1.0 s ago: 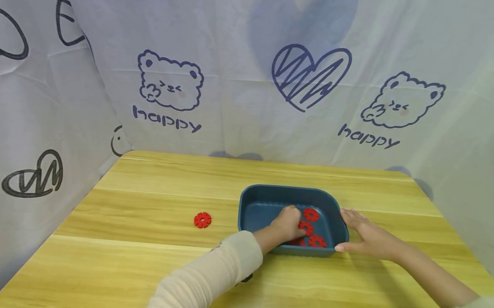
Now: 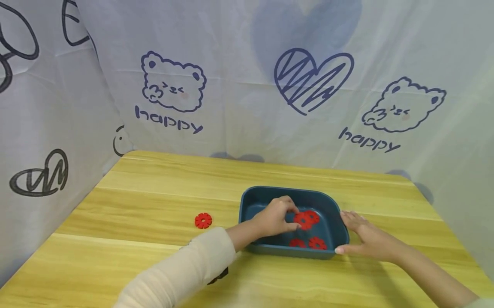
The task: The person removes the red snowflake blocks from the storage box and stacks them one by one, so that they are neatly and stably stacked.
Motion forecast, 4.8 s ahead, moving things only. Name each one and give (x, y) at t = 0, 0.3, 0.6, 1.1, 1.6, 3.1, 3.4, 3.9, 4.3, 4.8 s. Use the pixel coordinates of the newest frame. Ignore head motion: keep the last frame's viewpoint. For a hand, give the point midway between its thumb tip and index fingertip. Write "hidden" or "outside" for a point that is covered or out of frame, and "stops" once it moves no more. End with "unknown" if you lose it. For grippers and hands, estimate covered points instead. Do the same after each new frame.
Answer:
red snowflake block: (303, 221) (297, 217) (286, 213) (272, 210) (251, 209) (206, 218) stops
left hand: (296, 217) (289, 214) (279, 211) (265, 209) (245, 208) (203, 216) (201, 217) (202, 218) (202, 218) (203, 206)

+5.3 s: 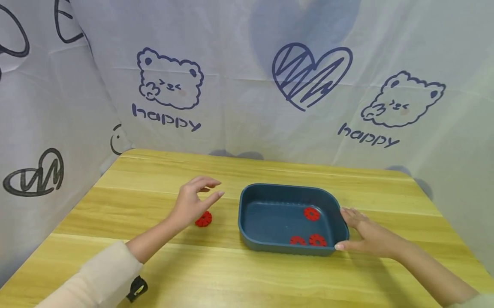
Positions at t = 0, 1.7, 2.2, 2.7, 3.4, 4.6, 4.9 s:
red snowflake block: (298, 241) (298, 241) (298, 241) (301, 241) (305, 242) (294, 231) (290, 220)
left hand: (222, 187) (297, 221) (294, 233) (291, 234) (298, 236) (288, 225) (283, 216)

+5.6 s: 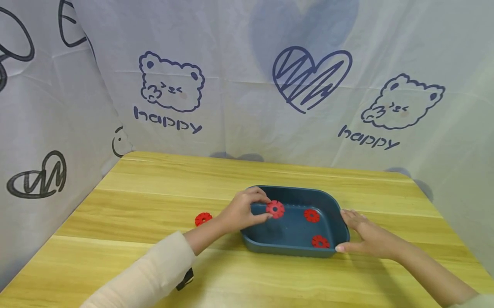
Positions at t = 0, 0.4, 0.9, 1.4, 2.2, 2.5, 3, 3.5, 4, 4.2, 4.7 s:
red snowflake block: (275, 210) (265, 205) (247, 204) (226, 208) (206, 214) (205, 218) stops
left hand: (269, 208) (259, 205) (242, 204) (222, 208) (203, 214) (202, 216) stops

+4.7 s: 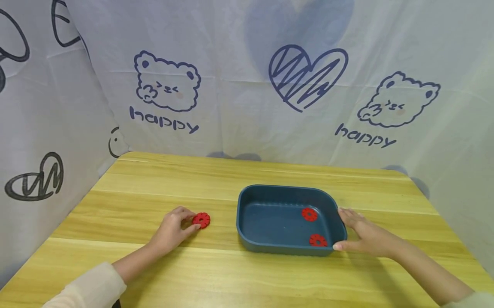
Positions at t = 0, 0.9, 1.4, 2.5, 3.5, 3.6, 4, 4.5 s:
left hand: (199, 219) (215, 191) (237, 191) (289, 208) (319, 223) (319, 224) (312, 232) (309, 234)

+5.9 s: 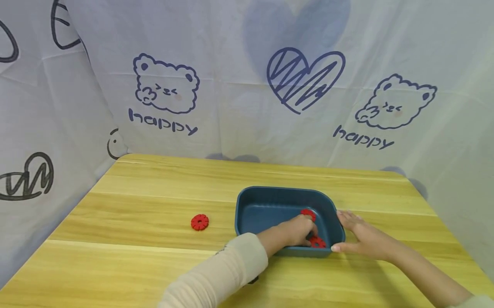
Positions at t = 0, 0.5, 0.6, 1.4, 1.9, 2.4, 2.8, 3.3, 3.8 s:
red snowflake block: (317, 243) (312, 240) (311, 239) (298, 224) (287, 219) (274, 215) (260, 211) (242, 208) (222, 207)
left hand: (308, 237) (304, 234) (303, 232) (290, 219) (280, 215) (267, 213) (254, 210) (237, 207) (218, 206)

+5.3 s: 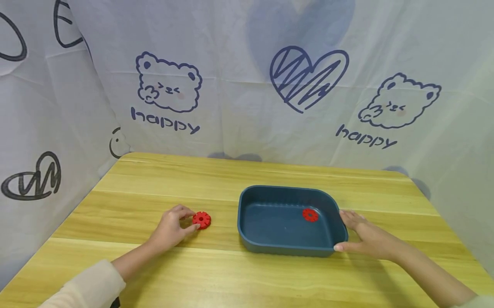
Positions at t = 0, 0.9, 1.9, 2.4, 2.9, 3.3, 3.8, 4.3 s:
left hand: (199, 218) (200, 218) (210, 190) (234, 185) (260, 189) (280, 195) (296, 193) (308, 196)

